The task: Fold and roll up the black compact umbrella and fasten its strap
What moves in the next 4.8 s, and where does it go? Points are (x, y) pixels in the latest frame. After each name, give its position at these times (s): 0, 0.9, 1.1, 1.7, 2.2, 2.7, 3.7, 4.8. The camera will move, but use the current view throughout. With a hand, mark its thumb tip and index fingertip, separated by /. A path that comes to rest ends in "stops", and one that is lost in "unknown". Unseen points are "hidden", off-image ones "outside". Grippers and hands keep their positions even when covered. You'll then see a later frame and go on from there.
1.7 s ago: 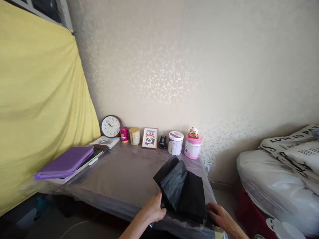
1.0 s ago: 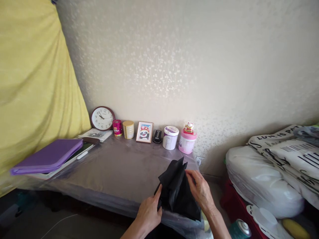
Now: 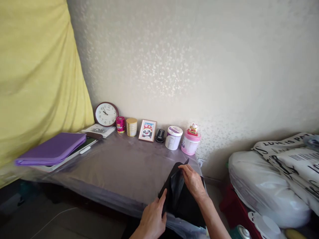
left hand: (164, 214)/(165, 189) (167, 215)/(174, 192) (165, 215)/(172, 192) (162, 213)/(170, 191) (163, 213)/(170, 192) (163, 212)/(170, 191) (165, 211)/(169, 191) (168, 210)/(170, 196)
right hand: (183, 169)/(178, 167) (167, 171)/(165, 172) (168, 171)/(166, 172) (169, 172)/(166, 173) (167, 179)/(164, 180) (177, 163)/(175, 166) unknown

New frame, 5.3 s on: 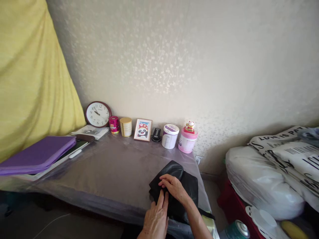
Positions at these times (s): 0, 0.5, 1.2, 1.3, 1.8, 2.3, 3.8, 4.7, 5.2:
left hand: (161, 218)/(167, 192) (160, 215)/(165, 192) (159, 215)/(165, 193) (159, 215)/(164, 193) (161, 214)/(165, 194) (161, 214)/(164, 194) (160, 213)/(165, 194) (161, 213)/(164, 191) (163, 210)/(163, 189)
right hand: (163, 180)/(159, 179) (164, 185)/(160, 184) (173, 163)/(171, 164) (180, 163)/(178, 163) (197, 188)/(195, 186) unknown

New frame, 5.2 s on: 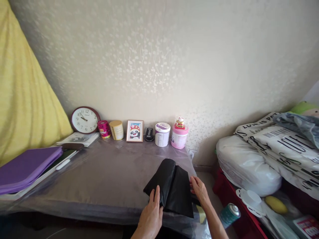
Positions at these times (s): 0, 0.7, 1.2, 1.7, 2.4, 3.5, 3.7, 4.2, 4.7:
left hand: (159, 206)/(158, 186) (157, 204)/(156, 184) (156, 206)/(156, 186) (156, 208)/(155, 192) (157, 210)/(164, 185) (153, 208)/(157, 185) (153, 207)/(157, 185) stops
right hand: (191, 177)/(188, 178) (181, 169)/(180, 168) (168, 160)/(168, 159) (159, 165)/(161, 162) (155, 170)/(153, 170) (166, 158)/(163, 160) (178, 161)/(176, 161) (186, 174)/(184, 177) (180, 170)/(182, 178)

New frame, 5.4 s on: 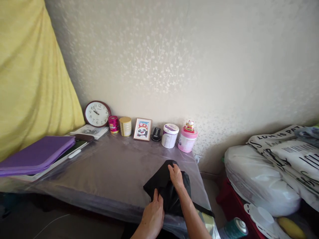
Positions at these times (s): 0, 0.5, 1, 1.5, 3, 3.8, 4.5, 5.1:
left hand: (158, 209)/(161, 195) (157, 211)/(159, 192) (157, 210)/(164, 192) (156, 210)/(163, 187) (157, 206)/(160, 184) (157, 207)/(161, 192) (157, 213)/(168, 190) (156, 211)/(159, 194)
right hand: (170, 165)/(169, 164) (163, 170)/(160, 171) (162, 187)/(156, 185) (165, 168)/(161, 170) (187, 174)/(188, 182) (165, 164)/(165, 162) (160, 170)/(156, 173) (159, 172)/(156, 173)

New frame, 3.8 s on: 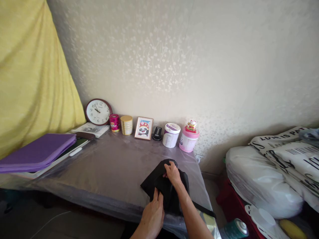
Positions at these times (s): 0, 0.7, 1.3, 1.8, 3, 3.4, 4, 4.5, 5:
black compact umbrella: (167, 187) (167, 186) (167, 186) (166, 186) (176, 188) (185, 185) (173, 185) (178, 189) (178, 187)
left hand: (158, 207)/(162, 192) (158, 213)/(169, 190) (157, 211)/(160, 194) (156, 211)/(164, 189) (164, 202)/(161, 177) (168, 196)/(162, 173) (165, 202)/(159, 180) (163, 207)/(162, 183) (162, 206)/(162, 182)
right hand: (166, 164)/(167, 162) (161, 170)/(157, 172) (161, 172)/(157, 173) (161, 174)/(156, 174) unknown

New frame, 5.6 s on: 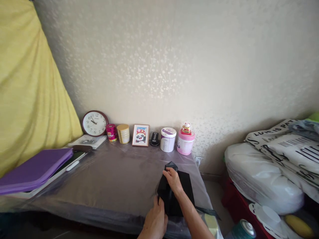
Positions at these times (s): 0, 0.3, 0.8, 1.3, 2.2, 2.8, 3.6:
left hand: (161, 216)/(162, 197) (160, 215)/(159, 198) (158, 221)/(168, 193) (156, 215)/(165, 193) (155, 216)/(164, 192) (155, 218)/(163, 193) (157, 215)/(157, 196)
right hand: (164, 171)/(164, 170) (161, 174)/(161, 173) (159, 178)/(155, 179) (161, 179)/(158, 181) unknown

